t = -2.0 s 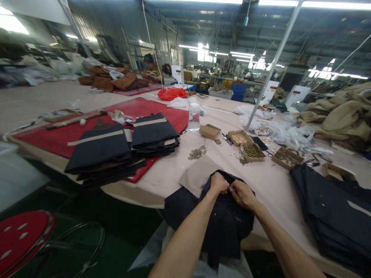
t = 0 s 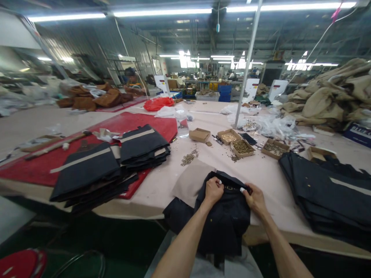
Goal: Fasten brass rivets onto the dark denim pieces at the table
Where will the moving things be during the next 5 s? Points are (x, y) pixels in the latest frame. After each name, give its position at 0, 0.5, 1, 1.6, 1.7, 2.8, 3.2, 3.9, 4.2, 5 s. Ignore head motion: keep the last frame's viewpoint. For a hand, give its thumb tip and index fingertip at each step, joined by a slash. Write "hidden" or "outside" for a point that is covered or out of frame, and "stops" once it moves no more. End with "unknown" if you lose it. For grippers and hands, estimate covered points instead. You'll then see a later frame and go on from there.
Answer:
dark denim bag piece with beige trim: (213, 210) (217, 214) (214, 202) (228, 198) (229, 201) (228, 198) (222, 198) (216, 197) (215, 196) (212, 197)
left hand: (222, 186)/(222, 185) (215, 183)/(219, 178) (201, 169)/(212, 157) (219, 196)/(219, 175) (221, 194)/(223, 174) (229, 194)/(241, 187) (233, 191)/(233, 184) (231, 193)/(232, 187) (225, 185)/(224, 185) (233, 202)/(233, 199)
right hand: (245, 189)/(246, 184) (241, 188)/(240, 183) (249, 199)/(248, 205) (246, 166)/(241, 164) (244, 167)/(239, 164) (244, 173)/(240, 187) (242, 172)/(239, 186) (246, 203)/(242, 198) stops

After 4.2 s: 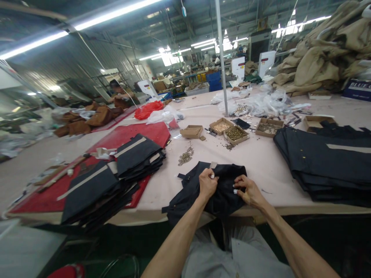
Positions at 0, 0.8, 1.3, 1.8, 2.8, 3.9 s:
dark denim bag piece with beige trim: (208, 192) (206, 192) (206, 193) (206, 194) (201, 188) (205, 194)
left hand: (216, 179)/(214, 180) (226, 192)/(226, 189) (227, 188)/(225, 186) (226, 186)/(223, 182) (218, 189)/(217, 181) (225, 189)/(222, 185)
right hand: (239, 192)/(234, 188) (239, 193)/(235, 190) (236, 188)/(237, 189) (237, 187)/(236, 186) (225, 151)/(224, 151) (235, 184)/(235, 186)

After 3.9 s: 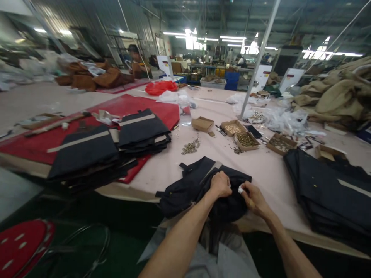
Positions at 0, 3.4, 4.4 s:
dark denim bag piece with beige trim: (208, 190) (207, 199) (206, 188)
left hand: (230, 191)/(227, 186) (221, 202)/(220, 192) (222, 187)/(222, 185)
right hand: (242, 190)/(242, 191) (234, 202)/(240, 202) (239, 162)/(239, 163)

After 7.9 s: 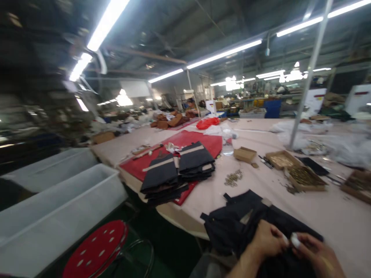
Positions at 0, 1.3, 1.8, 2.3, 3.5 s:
dark denim bag piece with beige trim: (261, 236) (247, 226) (252, 227) (257, 228) (254, 222)
left hand: (289, 245)/(286, 243) (285, 251)/(285, 247) unknown

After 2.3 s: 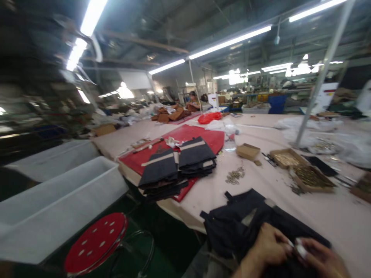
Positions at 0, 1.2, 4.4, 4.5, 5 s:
dark denim bag piece with beige trim: (261, 232) (257, 225) (267, 240) (262, 232) (261, 227)
left hand: (290, 250)/(292, 247) (292, 235)/(292, 238) (297, 258)/(297, 258) (300, 252)/(299, 254) (296, 241)/(295, 241)

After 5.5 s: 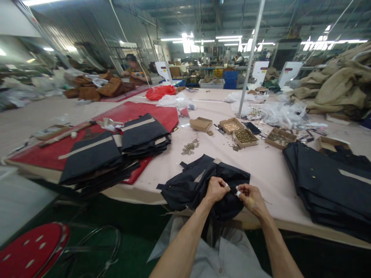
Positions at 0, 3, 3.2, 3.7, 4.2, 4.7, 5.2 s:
dark denim bag piece with beige trim: (205, 188) (207, 195) (204, 189) stops
left hand: (228, 189)/(227, 189) (223, 199)/(223, 198) (225, 189)/(226, 190) stops
right hand: (238, 194)/(237, 189) (228, 199)/(227, 202) (232, 191)/(230, 193) (234, 191)/(233, 193) (233, 191)/(231, 192) (235, 192)/(235, 190) (237, 192)/(236, 190)

